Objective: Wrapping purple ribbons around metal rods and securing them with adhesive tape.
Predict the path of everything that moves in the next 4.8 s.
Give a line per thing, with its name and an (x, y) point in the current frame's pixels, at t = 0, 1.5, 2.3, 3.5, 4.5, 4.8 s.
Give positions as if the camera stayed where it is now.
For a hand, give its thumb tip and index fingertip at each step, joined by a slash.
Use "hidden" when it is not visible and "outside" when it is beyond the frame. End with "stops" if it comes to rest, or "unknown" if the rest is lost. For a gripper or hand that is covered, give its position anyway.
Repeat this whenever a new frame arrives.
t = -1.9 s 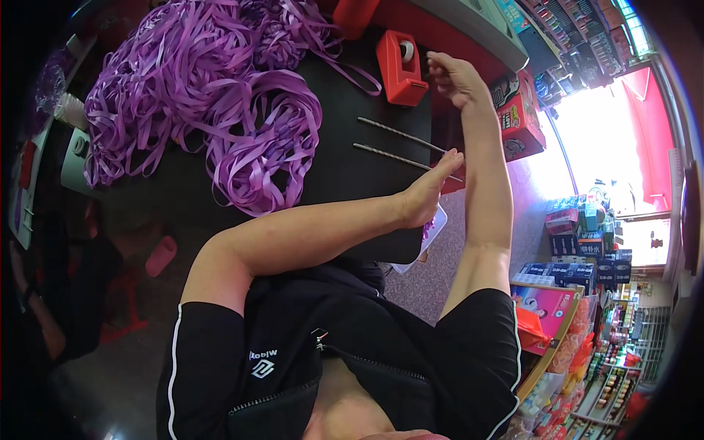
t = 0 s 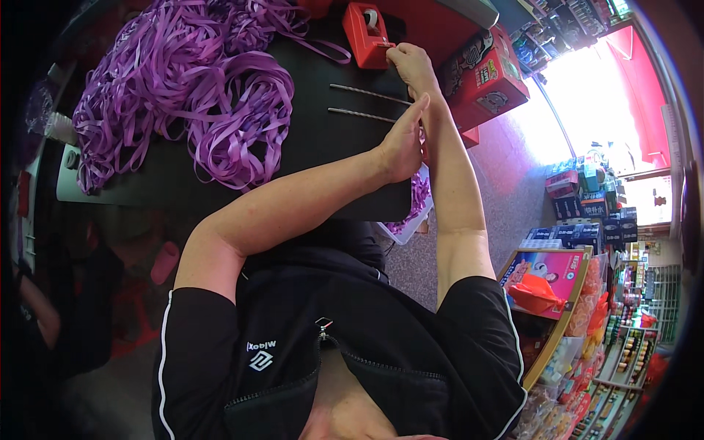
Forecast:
piece of clear tape: (388, 45) (436, 127) hidden hidden hidden hidden
left hand: (424, 98)/(442, 108) (430, 115)/(429, 117) (435, 122)/(434, 125) (421, 107)/(430, 105) (422, 108)/(425, 106) (412, 108)/(425, 106)
right hand: (389, 53)/(389, 60) (443, 130)/(435, 135) (459, 130)/(443, 128) (429, 115)/(427, 121) (428, 127)/(415, 124) (412, 122)/(402, 113)

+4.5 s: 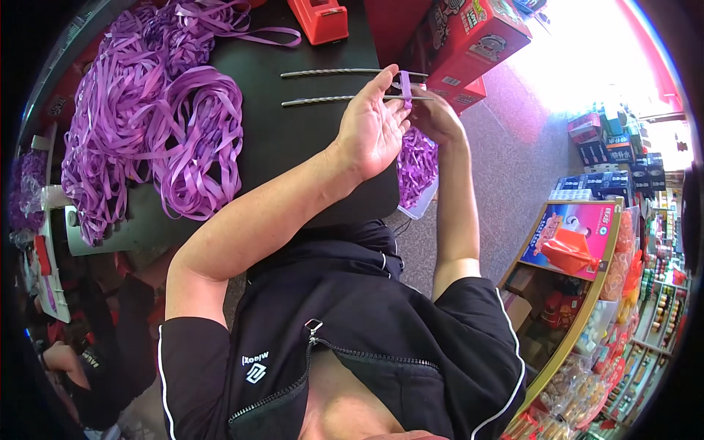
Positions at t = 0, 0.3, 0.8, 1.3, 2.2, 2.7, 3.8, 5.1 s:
left hand: (389, 74)/(400, 69) (378, 77)/(398, 69) (377, 77)/(394, 71) (378, 75)/(396, 70) (377, 74)/(397, 71) (372, 72)/(397, 70) stops
right hand: (417, 89)/(401, 88) (395, 88)/(381, 80) (401, 88)/(382, 85) (408, 84)/(405, 88) (437, 76)/(426, 87) (405, 98)/(395, 96) (423, 88)/(407, 92) (417, 94)/(412, 90)

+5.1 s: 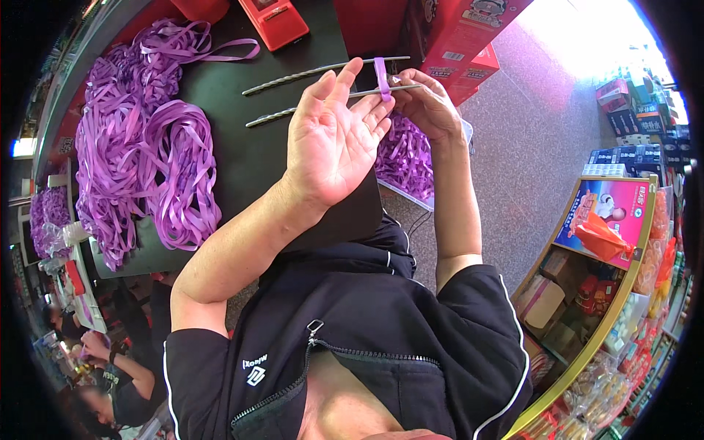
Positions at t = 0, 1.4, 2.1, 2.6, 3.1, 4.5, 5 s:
left hand: (325, 73)/(367, 62) (325, 76)/(361, 65) (330, 72)/(376, 72) (332, 76)/(373, 80) (338, 75)/(377, 76) (337, 70)/(377, 64) (380, 77)/(394, 78)
right hand: (408, 81)/(402, 76) (370, 77)/(362, 79) (370, 68)/(351, 69) (389, 73)/(380, 82) (384, 68)/(410, 72) (396, 66)/(401, 75) (415, 50)/(412, 58)

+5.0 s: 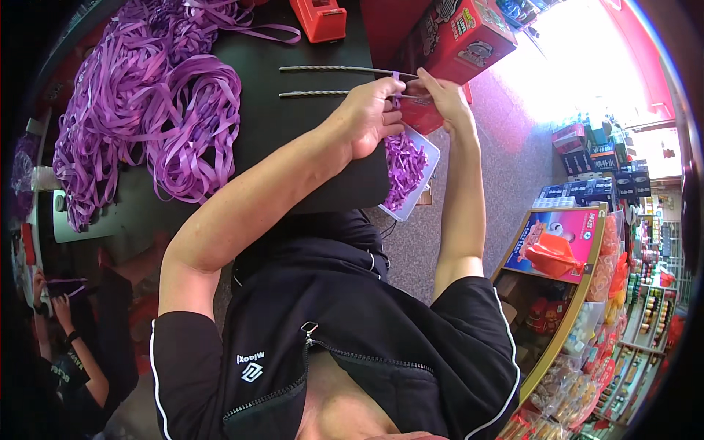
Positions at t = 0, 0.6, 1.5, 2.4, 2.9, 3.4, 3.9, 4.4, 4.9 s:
purple ribbon: hidden hidden hidden hidden (178, 64) (255, 49) (345, 146) (483, 125) (478, 199)
right hand: (418, 73)/(411, 80) (397, 67)/(392, 67) (453, 120)/(454, 111) (231, 95)/(253, 77) (253, 34)/(221, 35) outside (410, 77)/(384, 90) (469, 180)/(459, 166) (493, 171)/(484, 159)

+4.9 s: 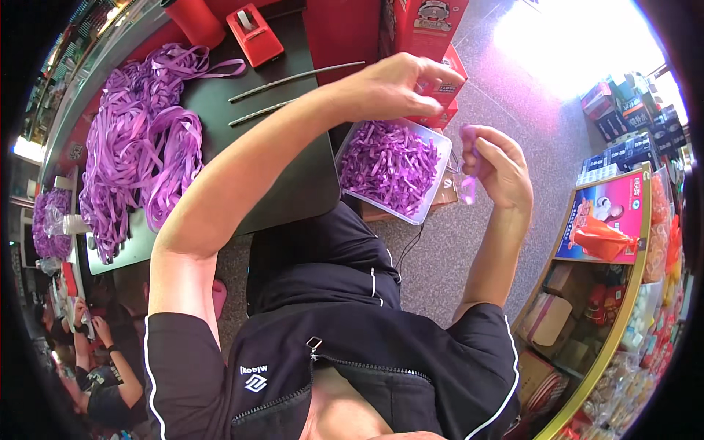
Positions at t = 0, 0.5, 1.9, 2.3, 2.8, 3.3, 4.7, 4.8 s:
purple ribbon: (469, 181) (386, 133) (343, 81) (340, 91) (355, 99) (351, 112) (371, 126) (349, 88)
left hand: (436, 108)/(460, 81) (440, 109)/(434, 110) (336, 64)/(335, 63) (338, 64)/(334, 62) (338, 63)/(335, 62) (336, 64)/(330, 62) (342, 63)/(338, 63) (344, 62)/(340, 62)
right hand: (481, 141)/(467, 130) (456, 132)/(444, 125) (347, 77)/(337, 82) (343, 78)/(342, 69) (365, 122)/(368, 118) (366, 159)/(369, 153) (392, 246)/(384, 203) (399, 81)/(372, 68)

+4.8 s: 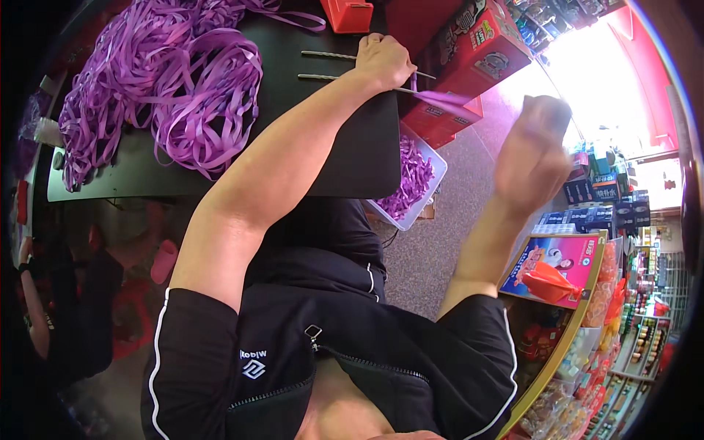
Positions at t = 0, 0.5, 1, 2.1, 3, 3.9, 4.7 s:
purple ribbon: (438, 99) (420, 52) (406, 94) (427, 114) (415, 79) (414, 93) (415, 105)
right hand: (554, 144)/(519, 115) outside (401, 68)/(385, 72) (485, 164)/(440, 154) (428, 47)/(405, 54) (440, 111)/(410, 115) (446, 93)/(418, 111)

